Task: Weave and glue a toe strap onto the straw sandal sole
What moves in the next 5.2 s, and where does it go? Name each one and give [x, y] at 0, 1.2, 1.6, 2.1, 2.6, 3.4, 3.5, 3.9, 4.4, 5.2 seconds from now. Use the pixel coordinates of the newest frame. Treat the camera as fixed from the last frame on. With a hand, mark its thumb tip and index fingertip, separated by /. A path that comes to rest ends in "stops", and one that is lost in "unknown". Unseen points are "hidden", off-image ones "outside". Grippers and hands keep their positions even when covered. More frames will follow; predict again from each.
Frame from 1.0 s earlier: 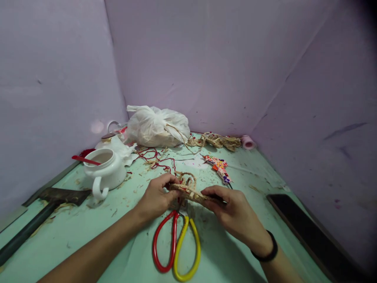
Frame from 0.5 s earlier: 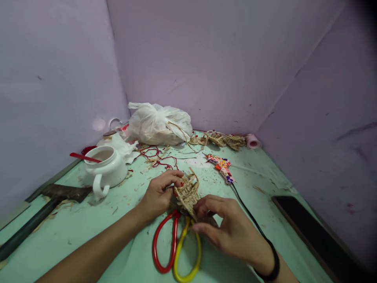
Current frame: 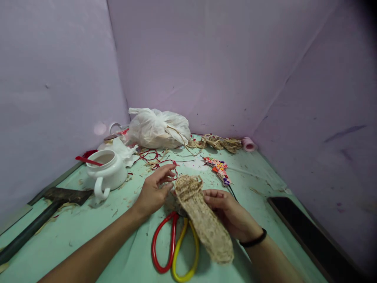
woven straw sandal sole: [203, 219] [199, 206] [188, 214] [181, 224] [181, 224] [181, 223] stops
scissors with red and yellow handles: [181, 216] [149, 186] [145, 184] stops
left hand: [172, 182]/[175, 169] [146, 188]/[145, 187] [171, 197]/[175, 192] [163, 190]/[168, 191] [170, 196]/[173, 197] [171, 197]/[173, 199] [171, 197]/[173, 199] [172, 196]/[173, 198] [172, 197]/[172, 197] [169, 189]/[163, 185]
right hand: [202, 198]/[200, 199] [201, 188]/[196, 190] [191, 196]/[190, 196] [190, 202]/[192, 212] [197, 198]/[194, 198] [191, 204]/[190, 204] [191, 204]/[190, 203] [193, 205]/[190, 205] [192, 206]/[187, 205] [195, 202]/[190, 200]

